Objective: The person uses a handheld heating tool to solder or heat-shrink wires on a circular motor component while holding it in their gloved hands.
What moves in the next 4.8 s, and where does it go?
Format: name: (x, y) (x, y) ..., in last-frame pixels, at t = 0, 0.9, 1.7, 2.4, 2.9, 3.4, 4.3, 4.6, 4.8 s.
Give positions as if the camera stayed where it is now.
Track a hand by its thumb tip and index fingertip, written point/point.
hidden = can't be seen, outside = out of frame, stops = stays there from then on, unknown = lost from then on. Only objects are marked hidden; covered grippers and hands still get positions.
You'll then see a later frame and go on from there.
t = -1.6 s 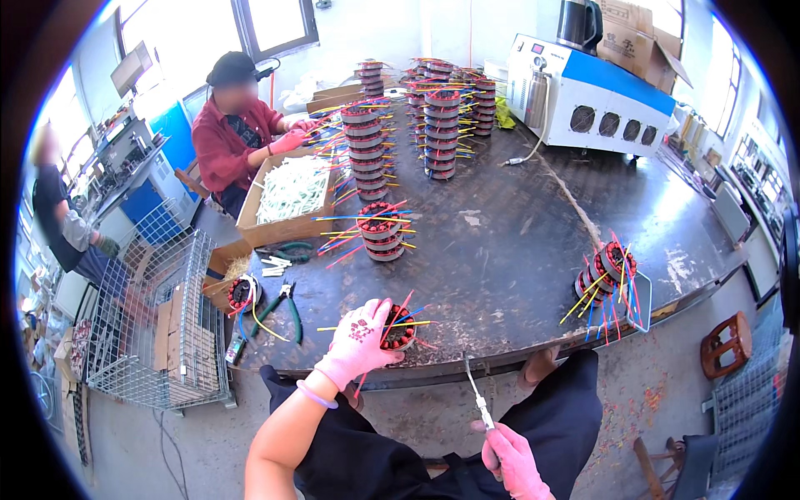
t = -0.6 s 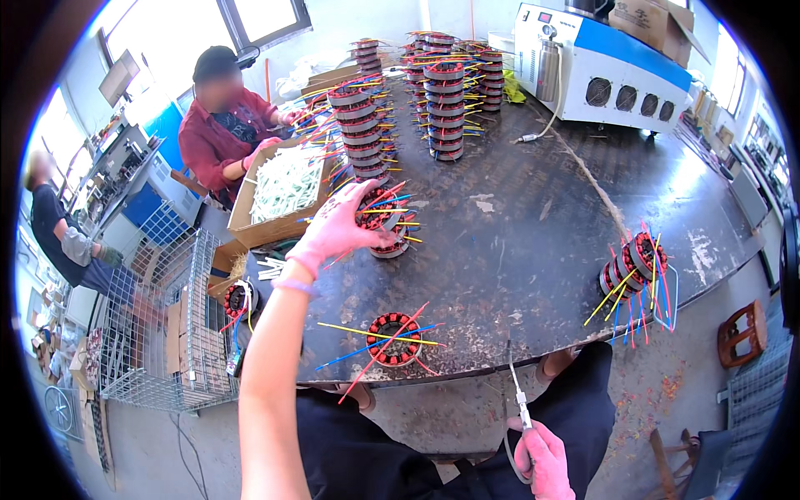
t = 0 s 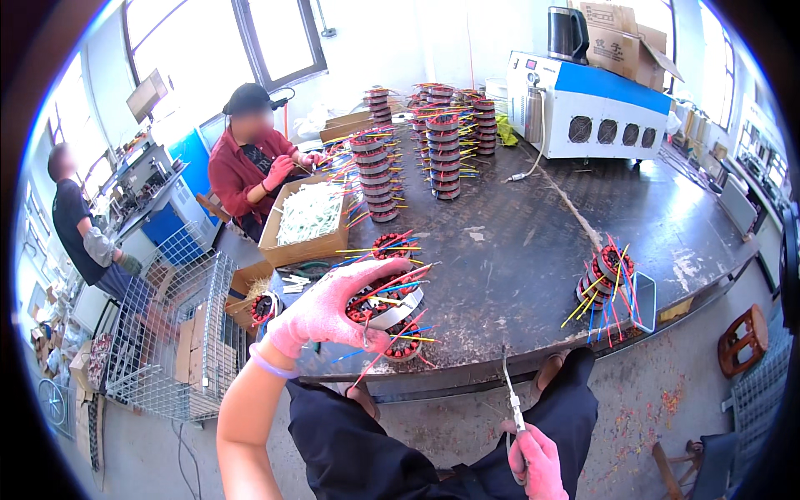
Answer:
handheld gas torch with thin nozzle: (518, 414) (521, 417) (518, 418) (508, 418) (479, 420) (474, 421) (470, 416) stops
round motor stator with colored wires: (385, 301) (400, 319) (399, 317) (403, 323) stops
left hand: (391, 352)/(407, 265) (397, 370)/(424, 283) (408, 367)/(414, 273) (412, 356)/(415, 283) (399, 341)/(403, 290) stops
right hand: (525, 428)/(516, 451) (526, 436)/(505, 430) (523, 435)/(503, 430) (512, 437)/(496, 431) (484, 437)/(468, 432) (482, 434)/(461, 432) stops

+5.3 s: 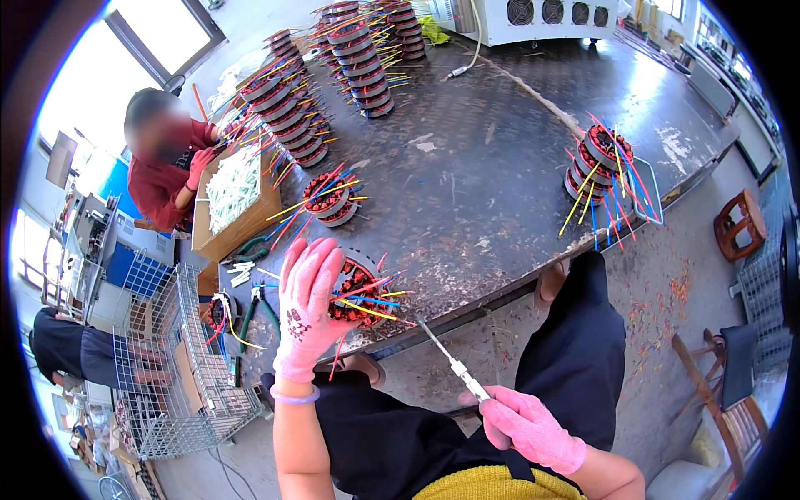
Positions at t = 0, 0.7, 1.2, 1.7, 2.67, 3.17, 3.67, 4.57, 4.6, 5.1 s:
handheld gas torch with thin nozzle: (469, 381) (469, 381) (468, 380) (470, 379) (471, 380) (479, 371) (508, 361) (480, 380) stops
round motor stator with colored wires: (348, 287) (345, 288) (347, 288) (347, 288) (346, 288) (352, 291) (360, 321) (353, 304) stops
left hand: (357, 307)/(342, 250) (360, 307)/(334, 245) (362, 309)/(330, 243) (363, 310)/(331, 243) (363, 310)/(330, 245) (370, 319)/(341, 247) (381, 374)/(357, 261) (382, 343)/(341, 252) stops
right hand: (486, 405)/(462, 400) (486, 405)/(462, 400) (487, 405)/(463, 400) (487, 405)/(463, 400) (487, 406)/(463, 399) (494, 398)/(470, 390) (519, 385)/(501, 390) (495, 409)/(473, 401) stops

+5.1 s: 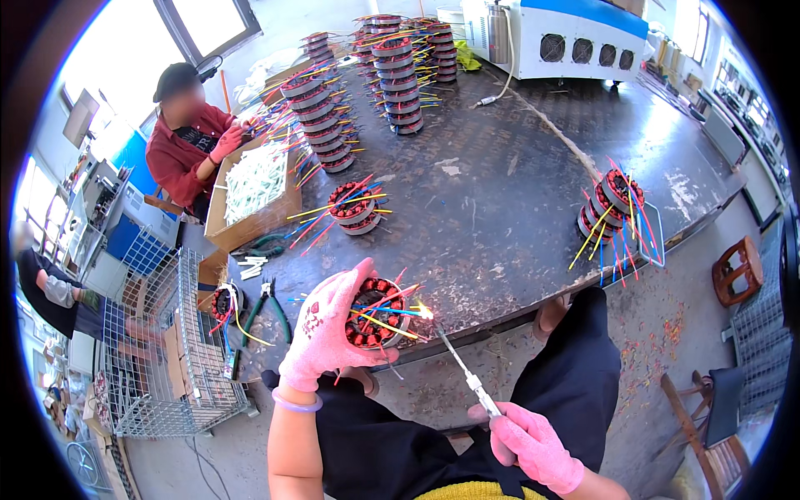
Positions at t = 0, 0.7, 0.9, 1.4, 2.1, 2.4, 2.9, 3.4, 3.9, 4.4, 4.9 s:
handheld gas torch with thin nozzle: (481, 394) (481, 395) (481, 394) (496, 389) (517, 381) (535, 379) (487, 416) (478, 407) (476, 405) (475, 404) (540, 380)
round motor stator with colored wires: (374, 314) (372, 314) (373, 314) (374, 314) (370, 314) (363, 324) (353, 299) (360, 299) (360, 299) (360, 300) (366, 335)
left hand: (395, 354)/(368, 263) (394, 354)/(369, 262) (395, 354)/(369, 262) (395, 354)/(370, 264) (395, 345)/(358, 261) (398, 351)/(333, 270) (370, 303)/(327, 265) (377, 304)/(340, 266) (377, 305)/(340, 267) (385, 306)/(338, 265) (413, 374)/(340, 271)

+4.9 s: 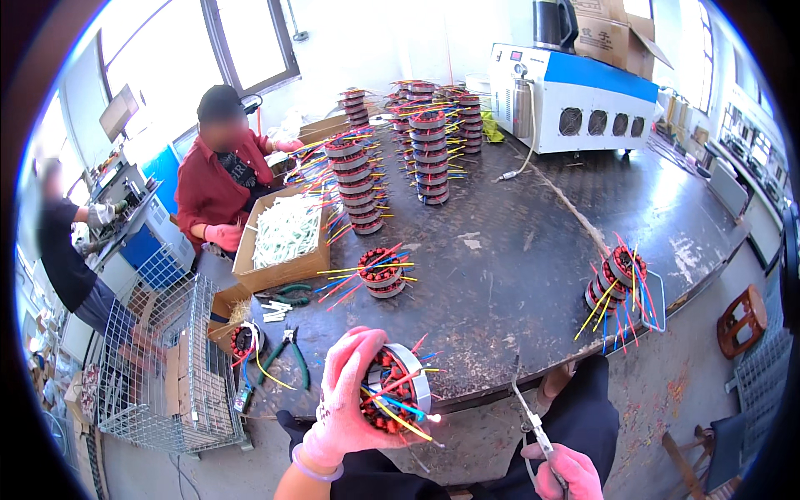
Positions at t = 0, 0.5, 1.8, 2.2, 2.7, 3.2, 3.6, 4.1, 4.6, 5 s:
handheld gas torch with thin nozzle: (541, 435) (531, 432) (495, 444) stops
left hand: (428, 426)/(375, 332) (416, 424)/(395, 335) (408, 429)/(414, 349) (405, 437)/(412, 356) stops
right hand: (555, 447)/(523, 455) (546, 446)/(518, 454) (506, 467)/(485, 460) stops

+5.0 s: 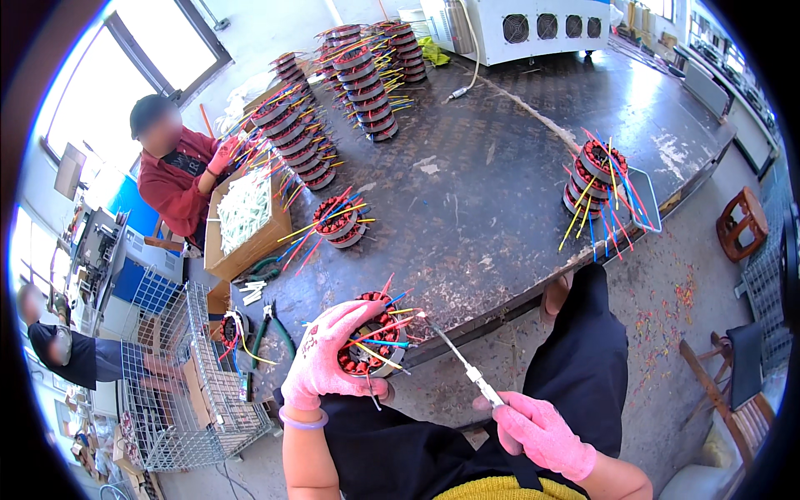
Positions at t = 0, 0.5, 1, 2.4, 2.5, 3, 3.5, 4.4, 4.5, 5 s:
handheld gas torch with thin nozzle: (482, 385) (482, 385) (482, 386) (547, 339) (548, 335) (538, 339) (540, 340) (537, 357) (528, 363) (503, 388)
round motor stator with colored wires: (371, 335) (371, 336) (370, 335) (321, 207) stops
left hand: (386, 390)/(378, 305) (386, 392)/(378, 306) (385, 392)/(374, 306) (327, 228)/(300, 179) (335, 225)/(308, 179) (346, 233)/(315, 181) (346, 236)/(314, 182) (379, 302)/(337, 243) (391, 332)/(352, 268) (395, 345)/(373, 286)
right hand: (499, 411)/(478, 405) (499, 412)/(478, 406) (498, 412)/(478, 406) (562, 359)/(535, 362) (562, 355)/(535, 357) (554, 356)/(526, 359) (557, 357)/(527, 361) (551, 370)/(541, 396) (542, 378)/(533, 402) (511, 408)/(498, 404)

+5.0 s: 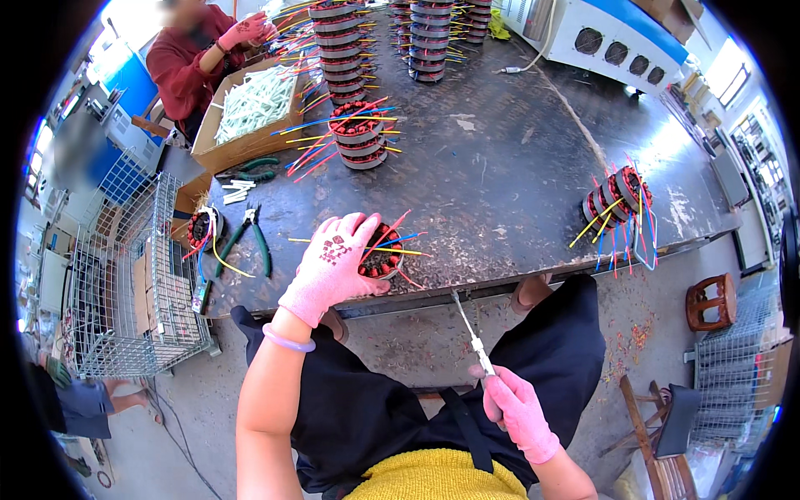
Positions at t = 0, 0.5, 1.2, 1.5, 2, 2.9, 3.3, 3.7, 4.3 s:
handheld gas torch with thin nozzle: (482, 357) (465, 357) (459, 355) (457, 359) (455, 358) stops
right hand: (488, 380)/(472, 373) (472, 379)/(456, 374) (466, 378)/(449, 374) (466, 380)/(449, 378) (463, 378)/(445, 377) stops

